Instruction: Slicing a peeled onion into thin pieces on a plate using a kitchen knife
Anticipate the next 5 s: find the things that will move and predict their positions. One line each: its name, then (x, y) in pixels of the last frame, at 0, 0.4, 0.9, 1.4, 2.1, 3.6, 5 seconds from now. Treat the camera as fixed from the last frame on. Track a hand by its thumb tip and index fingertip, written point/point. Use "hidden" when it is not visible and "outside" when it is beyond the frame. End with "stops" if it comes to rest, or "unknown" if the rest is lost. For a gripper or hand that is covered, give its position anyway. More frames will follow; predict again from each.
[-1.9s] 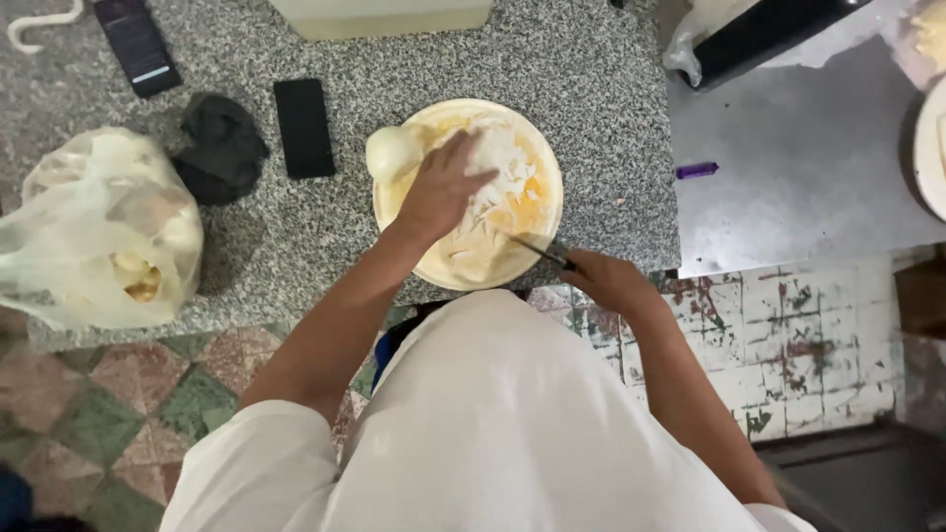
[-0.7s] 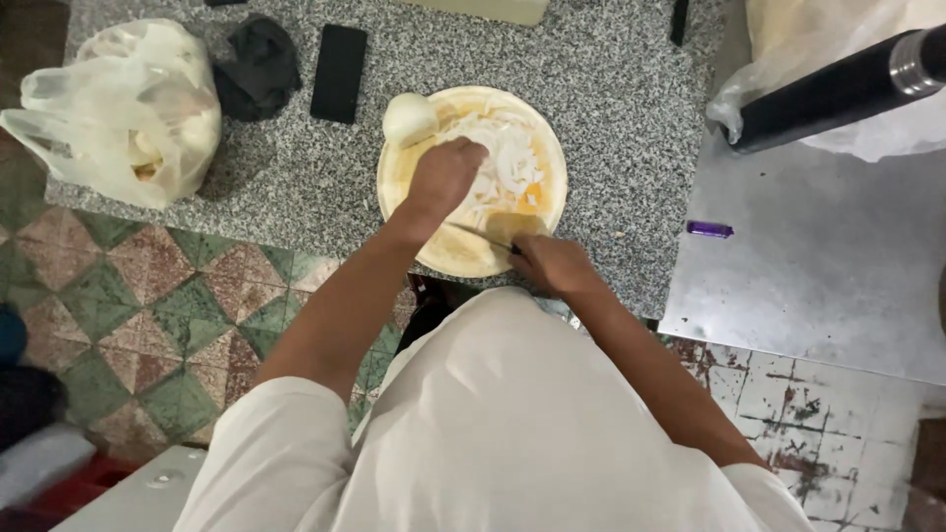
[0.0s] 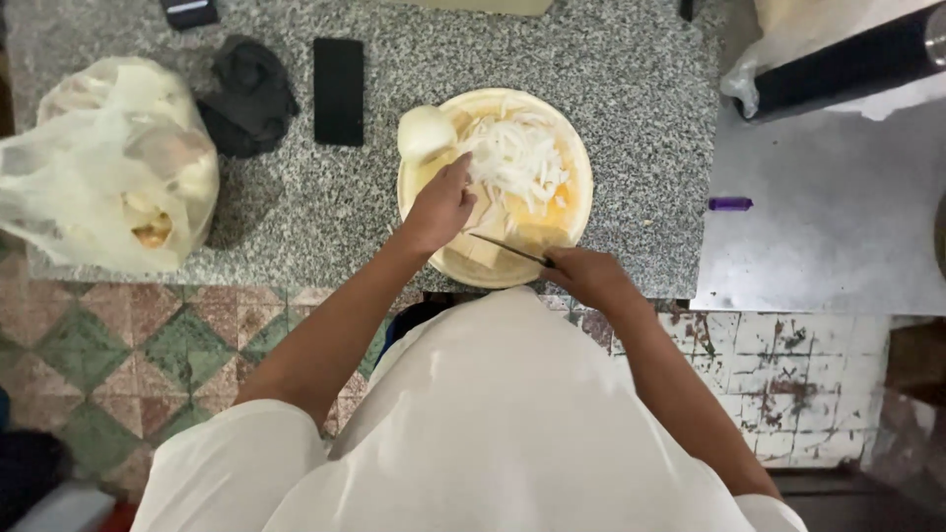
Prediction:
kitchen knife: (520, 253) (546, 219) (589, 227) (579, 226) (577, 213) (523, 238) (491, 234)
left hand: (470, 198)/(469, 154) (479, 173)/(495, 127) (524, 180)/(522, 181) (515, 157)/(509, 158) (515, 162)/(512, 160) (485, 161)/(498, 158) (437, 153)/(429, 92)
right hand: (539, 273)/(550, 266) (561, 241)/(570, 236) (604, 257)/(611, 242) (591, 257)/(598, 244) (585, 246)/(591, 238) (541, 266)/(549, 255) (511, 252)/(525, 245)

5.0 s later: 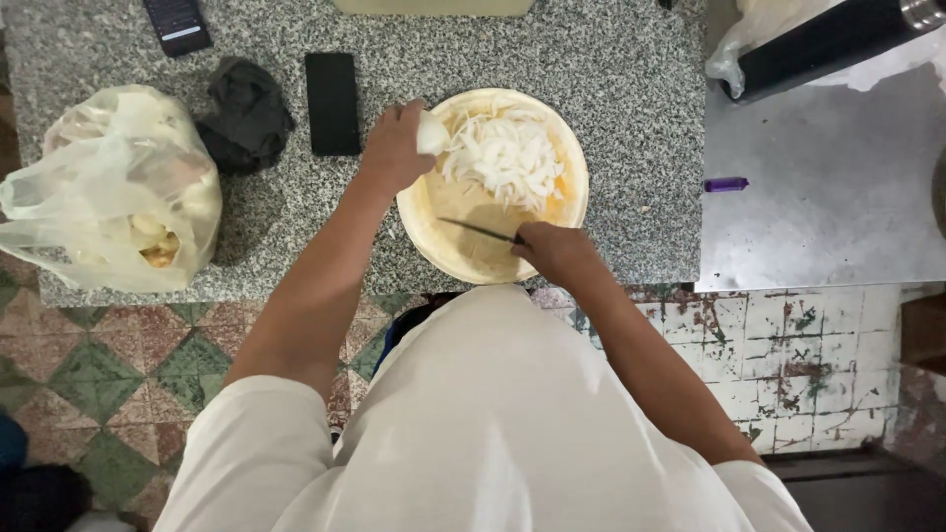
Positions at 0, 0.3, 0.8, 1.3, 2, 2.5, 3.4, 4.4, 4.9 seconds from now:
kitchen knife: (491, 233) (487, 220) (520, 230) (528, 240) (542, 246) (540, 244) (518, 244) (523, 248) (531, 250)
peeled onion half: (424, 134) (404, 148) (427, 202) (477, 224) (450, 223) (477, 235) stops
left hand: (432, 159)/(420, 101) (415, 173)/(396, 126) (435, 229)/(427, 176) (485, 250)/(467, 206) (439, 229)/(439, 198) (476, 261)/(474, 214) (494, 257)/(470, 210) (485, 253)/(475, 213) (481, 247)/(468, 204)
right hand: (512, 249)/(526, 242) (504, 243)/(520, 239) (532, 263)/(545, 261) (539, 277)/(544, 264) (556, 282)/(560, 265) (553, 279)/(556, 262) (536, 270)/(528, 249) (544, 278)/(530, 249) (555, 288)/(544, 255)

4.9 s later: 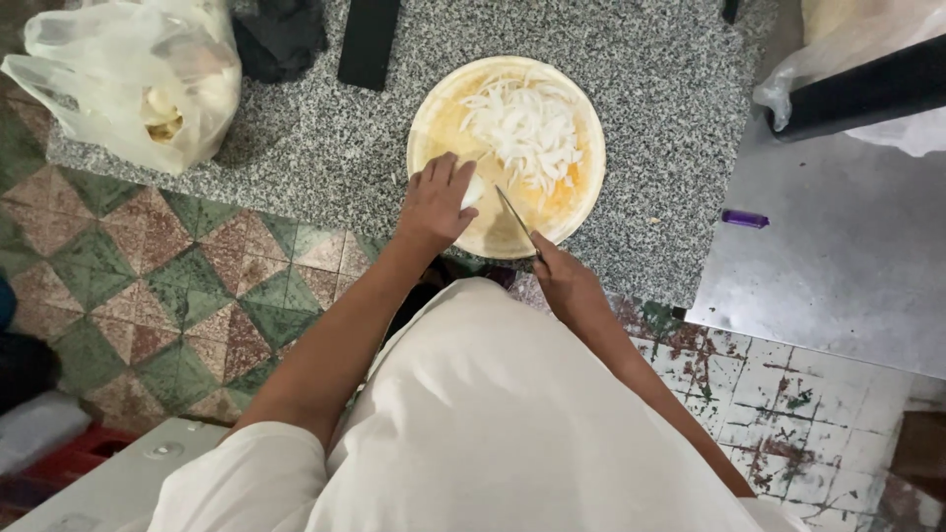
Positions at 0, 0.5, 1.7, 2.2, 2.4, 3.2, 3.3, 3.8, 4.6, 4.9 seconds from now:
kitchen knife: (520, 223) (524, 247) (546, 241) (534, 228) (516, 222) (502, 205) (494, 197) (500, 206) (490, 200) (487, 199)
peeled onion half: (469, 192) (442, 191) (442, 191) (442, 191) (460, 185) stops
left hand: (474, 212)/(471, 163) (520, 211)/(510, 213) (144, 102)/(164, 97) (413, 178)/(416, 171) (451, 216)/(457, 182) (458, 214)/(463, 181) (458, 214)/(464, 180) (464, 211)/(464, 177) stops
right hand: (534, 266)/(532, 232) (556, 301)/(552, 260) (556, 282)/(557, 250) (538, 264)/(549, 247) (522, 258)/(532, 246) (508, 238)/(518, 238) (501, 233)/(510, 231) (501, 242)/(515, 240) (496, 238)/(509, 237) (490, 236)/(503, 233)

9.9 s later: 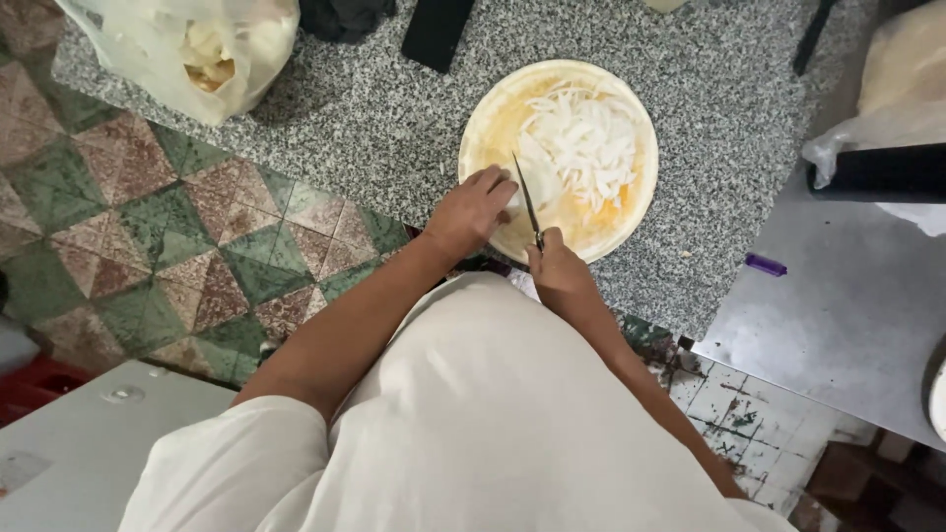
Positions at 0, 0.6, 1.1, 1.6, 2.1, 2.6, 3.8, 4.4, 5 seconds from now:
kitchen knife: (529, 208) (526, 217) (524, 218) (526, 208) (524, 206) (522, 221) (525, 212) (514, 219) (519, 212)
right hand: (527, 247)/(542, 250) (522, 246)/(536, 248) (521, 243)/(532, 245) (524, 248)/(539, 251) (521, 245)/(537, 246) (520, 247)/(531, 249) (521, 252)/(538, 254) (512, 246)/(522, 248) (516, 253)/(532, 259)

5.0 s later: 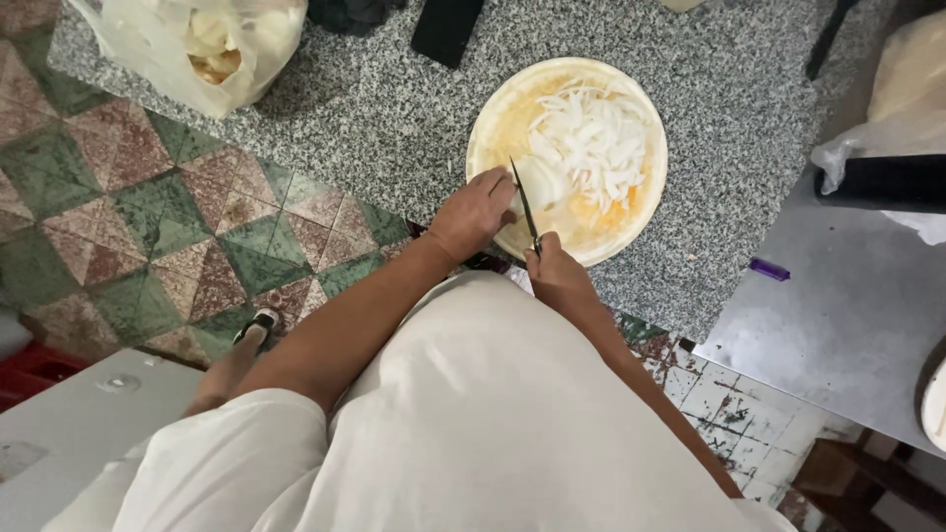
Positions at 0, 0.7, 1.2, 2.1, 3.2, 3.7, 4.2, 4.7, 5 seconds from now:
kitchen knife: (528, 213) (529, 221) (569, 262) (566, 271) (566, 271) (575, 256) (571, 273) (595, 235) (617, 238)
peeled onion half: (511, 198) (498, 161) (487, 144) (487, 144) (487, 144) (487, 144) hidden hidden hidden
pile of onion slices: (593, 143) (593, 143) (597, 141) (597, 147) (592, 149) (597, 152) (598, 164) (607, 161) (603, 154)
left hand: (519, 218)/(512, 187) (502, 173)/(503, 138) (544, 196)/(571, 168) (557, 199)/(568, 173) (551, 207)/(571, 182) (568, 159)/(578, 137) (587, 119)/(600, 106) (564, 117)/(576, 96) (542, 157)/(546, 139)
right hand: (523, 254)/(539, 260) (530, 264)/(547, 261) (576, 304)/(590, 305) (570, 310)/(586, 313) (569, 305)/(582, 309) (575, 287)/(587, 288) (574, 304)/(585, 297) (596, 262)/(606, 255) (614, 262)/(620, 266)

